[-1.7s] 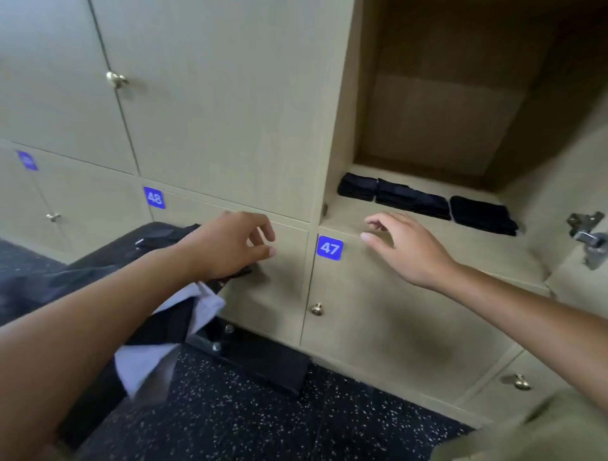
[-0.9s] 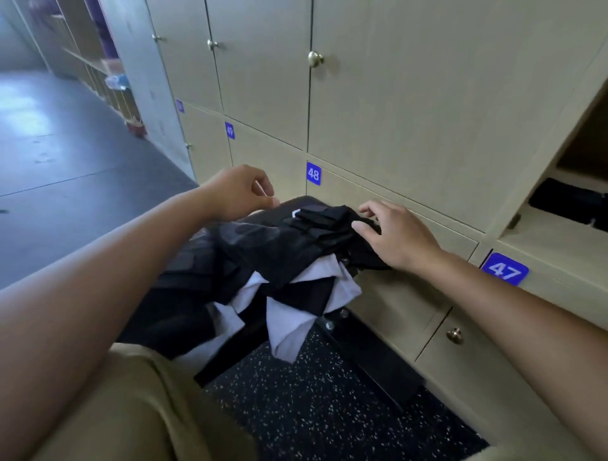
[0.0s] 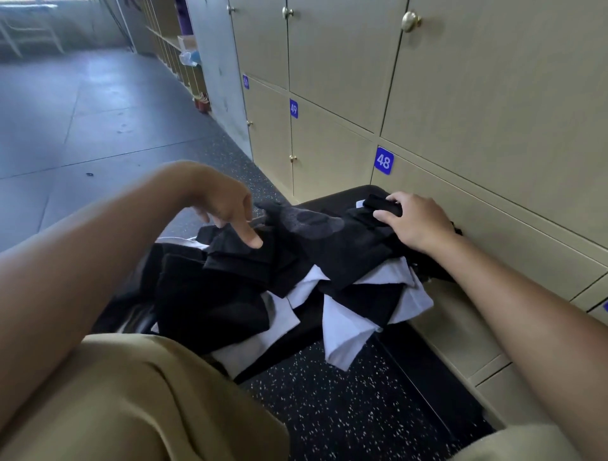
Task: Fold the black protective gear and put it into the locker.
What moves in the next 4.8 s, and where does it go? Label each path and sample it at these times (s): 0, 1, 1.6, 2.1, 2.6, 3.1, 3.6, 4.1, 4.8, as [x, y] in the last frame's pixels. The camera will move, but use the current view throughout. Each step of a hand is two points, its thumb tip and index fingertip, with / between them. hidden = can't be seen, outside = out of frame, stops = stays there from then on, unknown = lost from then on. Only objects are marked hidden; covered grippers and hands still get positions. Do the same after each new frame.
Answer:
black folded wrist wrap: [382, 205] [401, 185] [514, 152] outside outside outside outside outside outside
black folded wrist wrap: [239, 252] [280, 230] [408, 203] [564, 226] outside outside outside outside outside
left hand: [260, 252]/[246, 225] [292, 205]/[286, 204] [407, 184]/[390, 180] [573, 174]/[589, 204] outside outside outside outside outside
right hand: [375, 212]/[387, 203] [417, 193]/[416, 188] [528, 155]/[522, 163] outside outside outside outside outside outside

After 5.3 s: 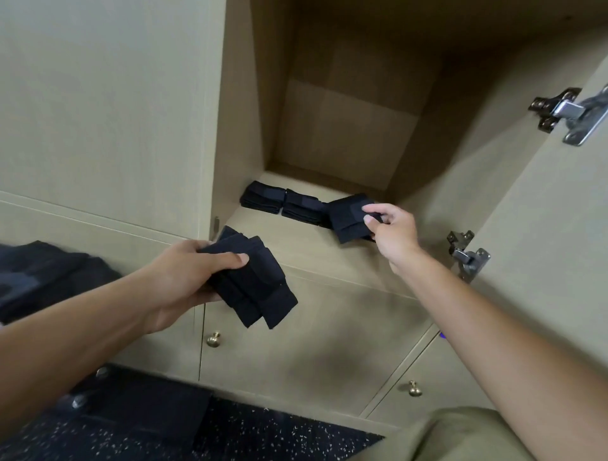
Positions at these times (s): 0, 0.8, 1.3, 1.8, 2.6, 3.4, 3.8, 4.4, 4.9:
black folded wrist wrap: [352, 218] [341, 206] stops
black folded wrist wrap: [262, 278] [275, 282] [273, 283] [270, 281] [248, 247] [305, 251] [304, 251] [300, 244] [310, 197]
black folded wrist wrap: [239, 298] [251, 301] [248, 302] [245, 301] [223, 263] [218, 261] [219, 261] [203, 259] [213, 258]
left hand: [245, 260]/[248, 257] [259, 260]/[259, 259] [256, 262]/[256, 261] [252, 261]/[252, 260] [221, 223]/[228, 232] [210, 242]/[212, 239] [215, 242]/[214, 238] [201, 243]/[201, 237] [208, 241]/[208, 233]
right hand: [366, 219]/[361, 209] [354, 219]/[350, 206] [355, 220]/[355, 207] [339, 207]/[348, 197] [266, 251]/[270, 254] [322, 224]/[325, 225] [298, 244]/[343, 246] [305, 247]/[321, 219] [319, 201]/[318, 188]

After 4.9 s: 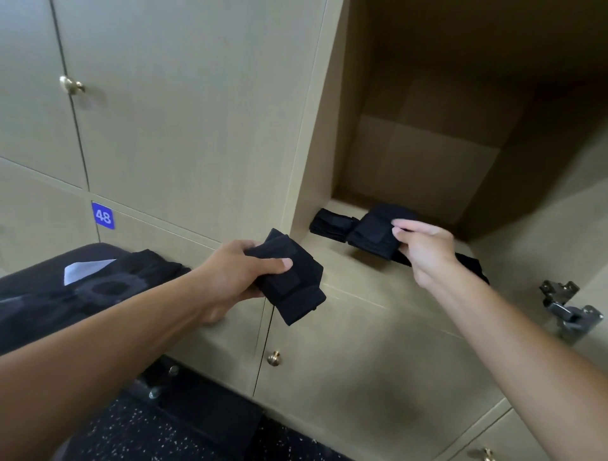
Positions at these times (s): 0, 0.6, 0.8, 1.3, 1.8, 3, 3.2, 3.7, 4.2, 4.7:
black folded wrist wrap: [382, 230] [344, 210] [335, 214] stops
black folded wrist wrap: [290, 282] [282, 290] [276, 289] [273, 288] [274, 286] [370, 219] [392, 215] [375, 222] [373, 224] [368, 229]
black folded wrist wrap: [312, 266] [310, 271] [306, 269] [300, 267] [299, 268] [285, 257] [295, 263] [300, 263] [295, 263] [291, 262]
left hand: [288, 266]/[287, 258] [285, 271]/[284, 265] [279, 271]/[279, 267] [275, 269]/[275, 265] [270, 263]/[275, 262] [271, 242]/[277, 253] [279, 248]/[286, 261] [286, 258]/[290, 260] [283, 256]/[288, 259] [281, 261]/[281, 259]
right hand: [390, 234]/[391, 221] [355, 217]/[355, 203] [350, 221]/[348, 208] [340, 217]/[340, 214] [336, 226]/[332, 223] [388, 234]/[382, 219] [407, 235]/[405, 212] [390, 232]/[390, 217] [385, 229]/[389, 218] [379, 234]/[380, 229]

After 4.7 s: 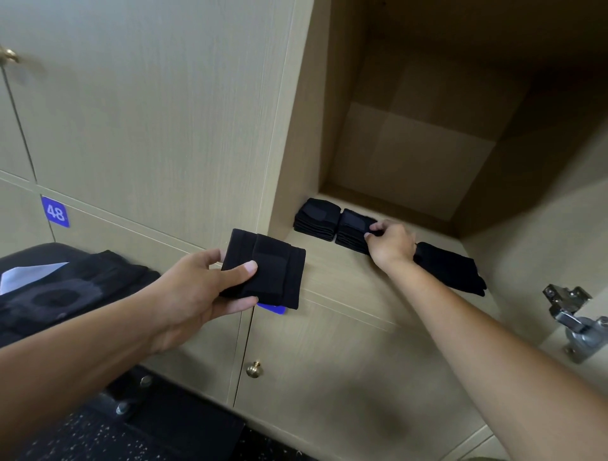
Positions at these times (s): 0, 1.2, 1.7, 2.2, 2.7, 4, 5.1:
black folded wrist wrap: [265, 269] [356, 239] [421, 244] [403, 238] [400, 242] [391, 249] [391, 249]
black knee sleeve with grey ring: [57, 299] [57, 299] [57, 299] [57, 299] [57, 299] [57, 299] [48, 286]
left hand: [256, 266]/[257, 263] [267, 268]/[258, 273] [281, 305]/[273, 307] [277, 309]/[269, 310] [270, 307]/[263, 303] [42, 270]/[32, 268] [14, 265]/[6, 261]
right hand: [369, 232]/[371, 227] [377, 243]/[369, 230] [438, 256]/[433, 237] [418, 248]/[418, 233] [408, 246]/[412, 240] [170, 288]/[170, 280] [118, 270]/[139, 256]

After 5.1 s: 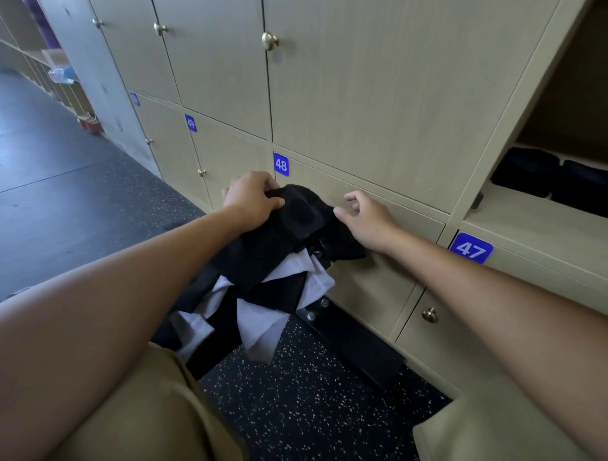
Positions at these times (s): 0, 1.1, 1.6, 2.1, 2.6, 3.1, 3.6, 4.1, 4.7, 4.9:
black knee sleeve with grey ring: [295, 215] [356, 223] [384, 240] [390, 233] [407, 233] [432, 214] [463, 211] [500, 216] [502, 255] [507, 266]
left hand: [280, 198]/[277, 195] [318, 209]/[317, 208] [326, 218]/[318, 231] [344, 205]/[336, 206] [407, 201]/[397, 206] [415, 164]/[403, 170] [460, 211]/[453, 187] [496, 229]/[497, 163] [544, 221]/[538, 193] [550, 227]/[539, 213]
right hand: [335, 208]/[345, 200] [396, 189]/[383, 182] [440, 222]/[431, 200] [452, 210]/[445, 205] [417, 211]/[407, 213] [459, 195]/[451, 184] [509, 191]/[488, 190] [534, 220]/[531, 204] [551, 228]/[557, 194] [550, 234]/[545, 234]

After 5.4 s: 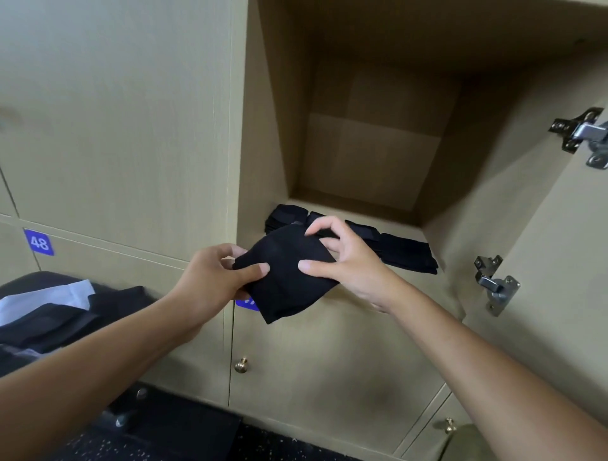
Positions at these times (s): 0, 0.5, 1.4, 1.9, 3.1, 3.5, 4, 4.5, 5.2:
black knee sleeve with grey ring: [286, 271] [337, 238] [392, 234] [395, 244] [389, 248] [387, 252] [387, 252] hidden hidden
left hand: [265, 266]/[258, 266] [281, 307]/[274, 301] [282, 328]/[273, 321] [281, 336]/[273, 326] [276, 332]/[268, 323] [252, 313]/[243, 309] [212, 285]/[202, 282] [91, 280]/[80, 277] [35, 326]/[3, 326]
right hand: [301, 266]/[306, 237] [371, 241]/[368, 222] [413, 233]/[410, 225] [419, 250]/[414, 240] [395, 242]/[404, 240] [388, 238]/[391, 239] [293, 264]/[290, 269] [179, 314]/[175, 311] [127, 313]/[155, 302]

